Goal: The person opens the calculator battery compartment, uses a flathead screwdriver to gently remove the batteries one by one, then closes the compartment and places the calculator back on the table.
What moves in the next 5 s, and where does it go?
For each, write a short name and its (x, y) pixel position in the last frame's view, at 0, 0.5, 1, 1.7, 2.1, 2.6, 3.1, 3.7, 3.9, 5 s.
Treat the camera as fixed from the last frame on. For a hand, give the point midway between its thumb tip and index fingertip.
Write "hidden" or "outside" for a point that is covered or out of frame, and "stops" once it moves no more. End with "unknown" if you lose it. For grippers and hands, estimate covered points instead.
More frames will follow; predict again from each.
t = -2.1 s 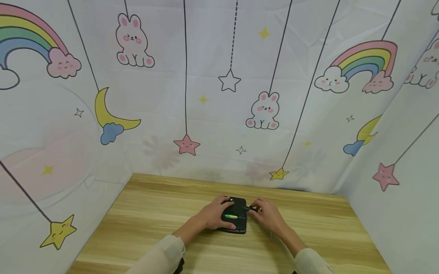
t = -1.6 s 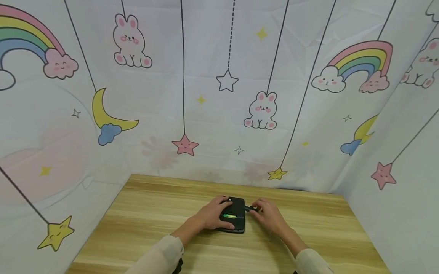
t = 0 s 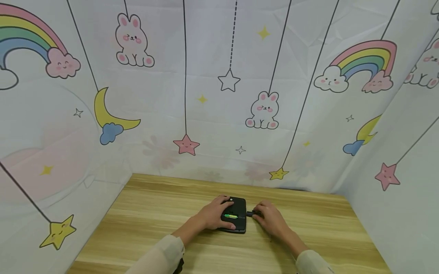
yellow-handled flathead screwdriver: hidden (262, 230) (262, 230) (262, 230) (262, 230) (262, 230) (262, 230) (264, 220) stops
right hand: (248, 212) (248, 212) (248, 212) (249, 212) (251, 210) (255, 208) (259, 206) (262, 207) (262, 208) (265, 211)

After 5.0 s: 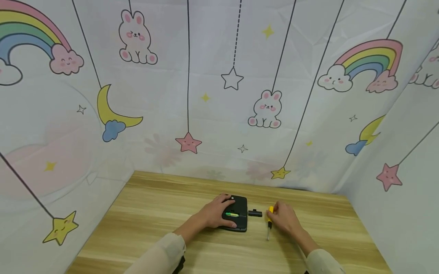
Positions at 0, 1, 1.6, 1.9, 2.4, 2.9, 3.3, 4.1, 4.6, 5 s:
yellow-handled flathead screwdriver: (270, 220) (277, 221) (271, 212) (268, 209) (265, 206) (263, 203) (262, 201) (256, 200) (249, 199) (246, 199)
right hand: (266, 210) (267, 213) (261, 202) (258, 199) (256, 197) (257, 195) (257, 193) (253, 193) (248, 192) (246, 192)

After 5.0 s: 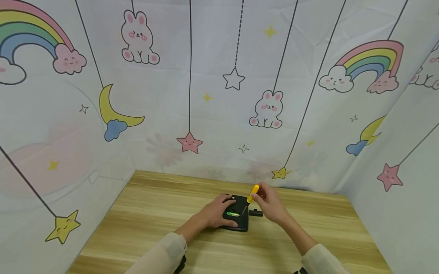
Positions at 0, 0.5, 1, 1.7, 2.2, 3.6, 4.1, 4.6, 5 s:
right hand: (247, 191) (246, 193) (241, 196) (240, 197) (245, 199) (246, 200) (241, 202) (246, 199) (249, 198)

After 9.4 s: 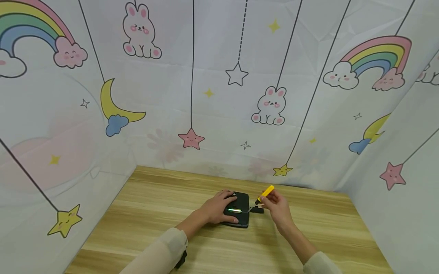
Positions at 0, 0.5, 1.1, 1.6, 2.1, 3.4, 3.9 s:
yellow-handled flathead screwdriver: (262, 197) (264, 198) (267, 198) (270, 199) (272, 201) (277, 206) (275, 210)
right hand: (257, 192) (259, 193) (261, 194) (265, 195) (266, 196) (271, 200) (269, 204)

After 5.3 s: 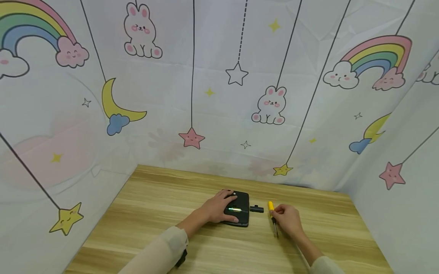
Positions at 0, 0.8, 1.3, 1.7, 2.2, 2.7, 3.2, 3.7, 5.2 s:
right hand: (267, 211) (267, 211) (267, 211) (267, 211) (267, 208) (265, 205) (260, 204) (255, 204) (239, 206)

